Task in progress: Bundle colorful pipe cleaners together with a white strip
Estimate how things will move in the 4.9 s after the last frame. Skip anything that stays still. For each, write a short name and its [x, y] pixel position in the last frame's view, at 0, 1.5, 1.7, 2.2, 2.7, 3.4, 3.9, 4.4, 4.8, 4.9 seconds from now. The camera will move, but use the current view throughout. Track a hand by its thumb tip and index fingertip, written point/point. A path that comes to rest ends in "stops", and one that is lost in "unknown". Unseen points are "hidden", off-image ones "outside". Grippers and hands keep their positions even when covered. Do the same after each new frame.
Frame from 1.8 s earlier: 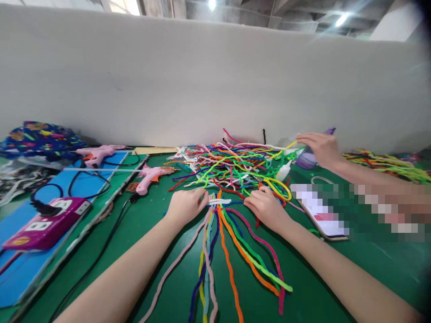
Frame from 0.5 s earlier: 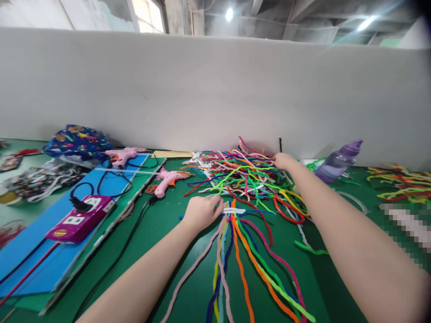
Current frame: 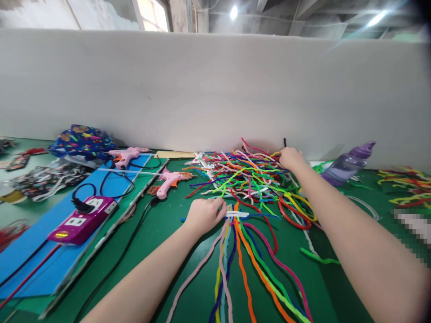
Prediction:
yellow pipe cleaner: [265, 159] [252, 171] [256, 175] [275, 182] [352, 134] [368, 166] [382, 193] hidden hidden hidden
left hand: [225, 205]/[220, 208] [226, 206]/[219, 211] [225, 206]/[220, 210] [227, 206]/[220, 211] [227, 205]/[221, 210] [227, 206]/[221, 209] [227, 207]/[221, 211] [230, 214]/[227, 213] [230, 215]/[226, 212] [228, 215]/[222, 213]
right hand: [280, 157]/[279, 156] [277, 189]/[270, 178] [283, 198]/[281, 200] [305, 195]/[299, 195] [337, 175]/[329, 170] [340, 181]/[335, 181] [268, 229]/[265, 234] [245, 217]/[240, 216] [245, 219]/[238, 218] [245, 219]/[233, 217]

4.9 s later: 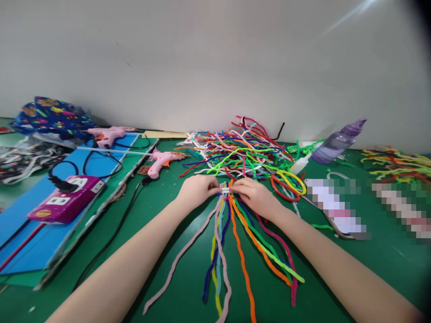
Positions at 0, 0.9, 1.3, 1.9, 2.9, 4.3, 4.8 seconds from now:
left hand: [222, 190]/[216, 189] [210, 189]/[207, 191] [212, 187]/[208, 191] [212, 189]/[214, 187] [216, 192]/[217, 195] [224, 192]/[219, 195] [220, 193]/[218, 195]
right hand: [239, 193]/[227, 192] [230, 193]/[224, 193] [230, 195]/[223, 193] [230, 195]/[224, 194] [238, 194]/[224, 192] [243, 191]/[235, 194] [244, 189]/[238, 194]

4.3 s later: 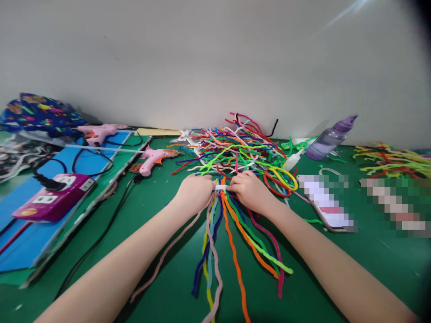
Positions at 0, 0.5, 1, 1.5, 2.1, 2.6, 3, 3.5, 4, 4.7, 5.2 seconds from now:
left hand: [215, 188]/[210, 192] [211, 189]/[209, 192] [208, 185]/[208, 190] [210, 188]/[208, 191] [213, 191]/[212, 193] [210, 192]/[214, 190] [205, 190]/[210, 191] [207, 192]/[208, 193] [203, 194]/[211, 190] [194, 190]/[199, 191] [215, 194]/[212, 193]
right hand: [233, 187]/[226, 190] [235, 185]/[230, 190] [233, 185]/[225, 189] [234, 185]/[229, 191] [229, 190]/[221, 189] [232, 191]/[222, 190] [233, 190]/[224, 190] [233, 189]/[226, 192] [235, 190]/[228, 192] [244, 188]/[240, 190] [231, 190]/[230, 190]

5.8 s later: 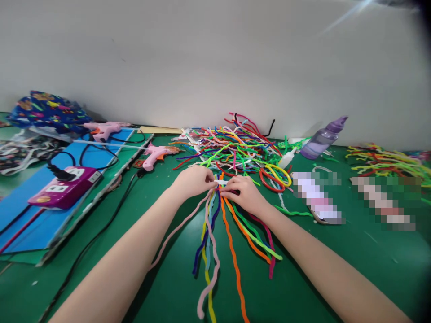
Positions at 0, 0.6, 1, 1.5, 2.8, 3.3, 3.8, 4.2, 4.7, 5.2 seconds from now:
left hand: [219, 183]/[212, 186] [217, 191]/[215, 190] [217, 190]/[215, 190] [215, 189]/[213, 190] [217, 186]/[213, 187] [220, 184]/[213, 189] [218, 188]/[213, 190] [215, 184]/[209, 191] [222, 210]/[212, 206] [215, 209]/[212, 211]
right hand: [221, 194]/[221, 194] [224, 187]/[220, 187] [222, 187]/[218, 186] [221, 189]/[219, 187] [219, 187]/[218, 184] [220, 187]/[219, 184] [223, 181]/[218, 181] [219, 190]/[218, 185] stops

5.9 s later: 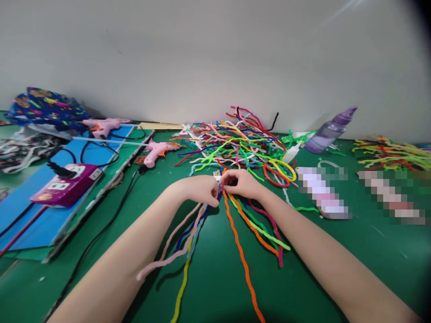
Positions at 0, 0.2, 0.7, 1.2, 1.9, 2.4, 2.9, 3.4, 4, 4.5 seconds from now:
left hand: [214, 204]/[212, 205] [213, 200]/[209, 200] [214, 196]/[212, 201] [222, 197]/[221, 200] [212, 212]/[209, 198] [221, 195]/[214, 190] [217, 190]/[214, 191] [215, 189]/[211, 190] stops

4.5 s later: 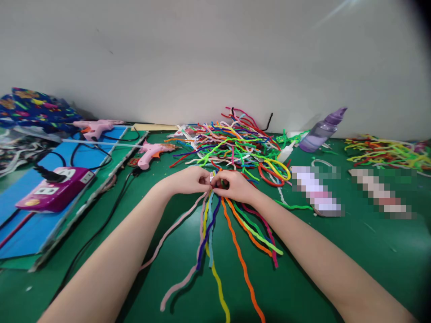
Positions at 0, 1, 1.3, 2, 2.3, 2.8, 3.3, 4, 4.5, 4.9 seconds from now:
right hand: [217, 191]/[213, 187] [220, 182]/[215, 182] [220, 188]/[216, 184] [219, 190]/[215, 188] [219, 192]/[215, 188] [219, 192]/[215, 188] [218, 192]/[214, 188] [222, 182]/[214, 184] [215, 191]/[213, 186] [216, 190]/[213, 187]

